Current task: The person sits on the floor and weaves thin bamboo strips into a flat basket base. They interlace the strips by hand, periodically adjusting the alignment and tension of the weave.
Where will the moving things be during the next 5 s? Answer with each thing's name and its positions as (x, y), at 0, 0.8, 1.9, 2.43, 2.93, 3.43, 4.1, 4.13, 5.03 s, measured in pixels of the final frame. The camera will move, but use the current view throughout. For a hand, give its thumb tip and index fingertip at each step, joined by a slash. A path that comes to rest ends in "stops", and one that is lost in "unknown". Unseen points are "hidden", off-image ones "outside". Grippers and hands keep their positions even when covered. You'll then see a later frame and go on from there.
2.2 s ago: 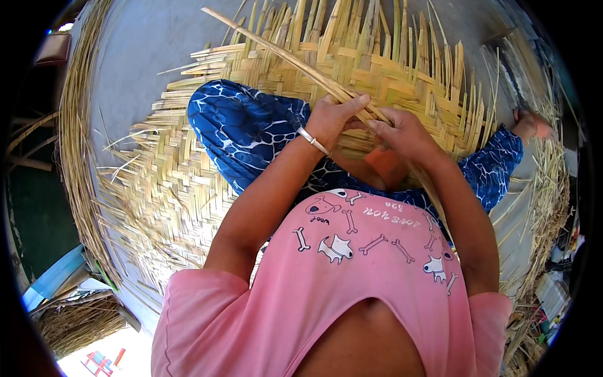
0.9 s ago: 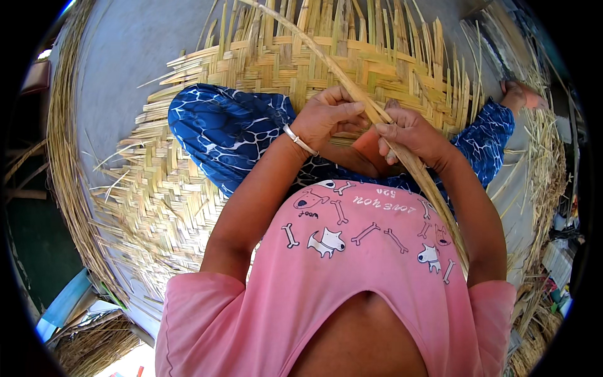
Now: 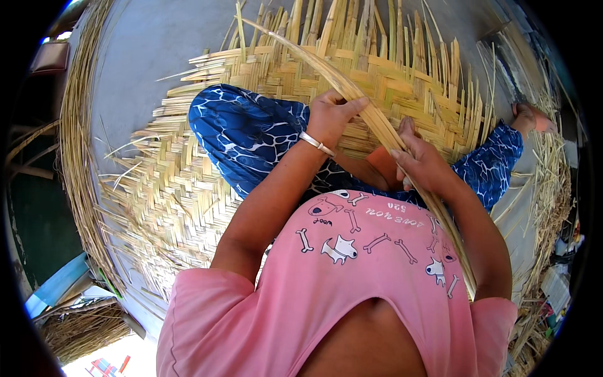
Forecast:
long flat bamboo strip: (386, 132) (390, 119) (416, 96) (413, 97) (413, 96) (412, 95) (410, 95) (409, 94) (412, 98)
shorter split bamboo strip: hidden hidden (325, 41) (323, 46) (325, 41) (326, 36) (320, 42) (318, 41) (306, 30)
left hand: (367, 101)/(364, 100) (311, 50)/(308, 47) (330, 33)/(319, 22) (324, 39)/(321, 39) (352, 18)/(346, 22) (348, 11)/(348, 14) (340, 22)/(340, 20) (333, 25)/(336, 23) (309, 29)/(312, 34)
right hand: (395, 152)/(394, 153) (435, 178)/(436, 175) (411, 59)/(414, 60) (407, 64)/(412, 66) stops

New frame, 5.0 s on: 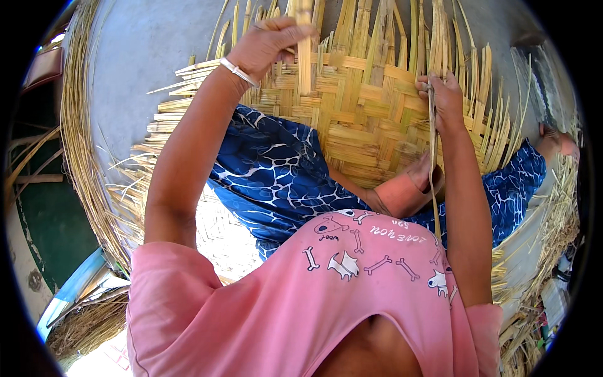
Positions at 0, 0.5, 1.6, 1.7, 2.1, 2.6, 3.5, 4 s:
long flat bamboo strip: (432, 113) (432, 117) (434, 114) (439, 117) (443, 96) stops
shorter split bamboo strip: (304, 33) (312, 29) (318, 27) (319, 28) (333, 29) (365, 36) (362, 40) (345, 37)
left hand: (307, 32)/(313, 37) (318, 47)/(320, 43) (322, 60)/(317, 59) (322, 59)/(317, 60) (325, 64)/(320, 61) (314, 80)/(316, 73) (320, 84)/(321, 76) (320, 86)/(320, 77)
right hand: (431, 71)/(430, 72) (432, 71)/(430, 70) (430, 71)/(430, 69) (436, 68)/(446, 64) (321, 39)/(327, 27) (344, 47)/(347, 53) (343, 46)/(341, 48) (333, 47)/(335, 53)

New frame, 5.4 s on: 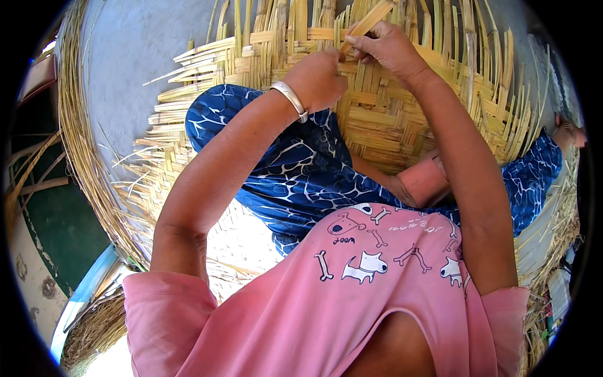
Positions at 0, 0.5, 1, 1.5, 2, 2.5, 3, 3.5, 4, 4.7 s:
shorter split bamboo strip: (372, 18) (353, 19) (362, 20) (397, 37) (393, 28) (379, 18) (368, 18) (335, 17) (363, 16) (337, 21)
left hand: (341, 77)/(340, 61) (340, 76)/(340, 60) (314, 35)/(320, 29) (329, 73)/(335, 56) (335, 90)/(338, 65) (339, 93)/(337, 69) (329, 62)/(322, 48) (334, 29)/(335, 23) (357, 25)/(356, 25) (334, 10)/(331, 16)
right hand: (347, 39)/(349, 40) (342, 45)/(349, 41) (341, 50)/(351, 54) (354, 56)/(350, 51) (353, 49)/(354, 45) (346, 50)/(354, 53) (344, 51)/(355, 51) (342, 48)/(343, 43) (354, 53)/(362, 50) (341, 46)/(347, 42)

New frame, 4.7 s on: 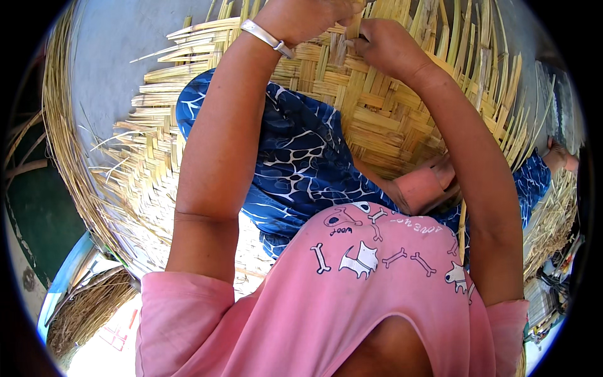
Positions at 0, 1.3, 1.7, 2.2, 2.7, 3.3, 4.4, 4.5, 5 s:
shorter split bamboo strip: (356, 17) (357, 14) (358, 10) (360, 10) (358, 11) (360, 10) outside outside (399, 4)
left hand: (359, 5)/(354, 11) outside outside outside outside outside outside outside outside
right hand: (354, 43)/(360, 39) (346, 40)/(357, 43) (347, 41)/(351, 40) (357, 35)/(359, 32) (355, 22)/(356, 28) (352, 24)/(353, 24) (367, 26)/(369, 33) (367, 28)/(372, 33) (363, 42)/(366, 33)

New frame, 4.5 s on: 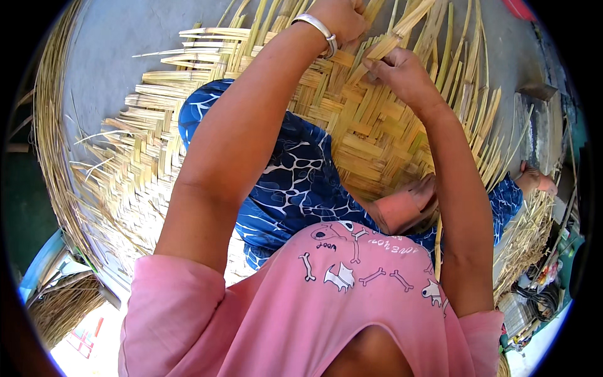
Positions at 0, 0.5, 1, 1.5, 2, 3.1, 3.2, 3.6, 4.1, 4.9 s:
shorter split bamboo strip: (394, 37) (400, 46) (387, 44) (378, 37) (406, 52) (377, 50) (377, 49) (375, 54) (372, 40) (402, 39)
left hand: (360, 22)/(356, 22) (371, 28)/(366, 28) (371, 27)/(366, 28) (367, 23)/(364, 23) (368, 24)/(364, 24) (366, 26)/(363, 27) (366, 25)/(363, 26) (365, 26)/(364, 26) (354, 14)/(348, 12) (357, 37)/(348, 32)
right hand: (366, 62)/(369, 66) (363, 75)/(366, 67) (362, 63)/(369, 67) (363, 56)/(372, 51) (379, 59)/(377, 55) (361, 71)/(370, 70) (361, 70)/(371, 68) (357, 75)/(363, 72) (367, 50)/(368, 53) (456, 186)/(463, 177)

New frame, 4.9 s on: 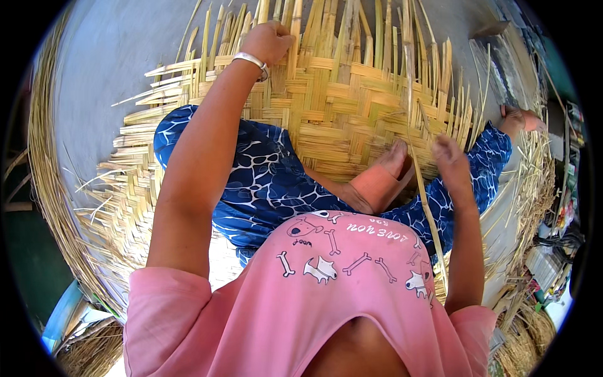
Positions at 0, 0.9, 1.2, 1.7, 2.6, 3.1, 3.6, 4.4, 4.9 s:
long flat bamboo strip: (412, 146) (408, 64) (383, 70) (398, 68) (360, 47) (358, 49) (355, 49) (362, 35) (362, 38)
shorter split bamboo strip: (311, 33) (311, 33) (311, 33) (321, 27) (331, 9) (316, 15) stops
left hand: (294, 38)/(287, 37) (322, 23)/(310, 18) outside (344, 13)/(339, 13) (348, 9)/(361, 12) outside outside (271, 29)/(275, 22) (287, 29)/(278, 24)
right hand: (431, 147)/(438, 137) (409, 68)/(402, 71) (373, 43)/(372, 61) (384, 36)/(390, 46) (355, 53)/(353, 44) (359, 57)/(356, 62) (371, 67)/(370, 68) (416, 55)/(419, 60) (378, 44)/(382, 39)

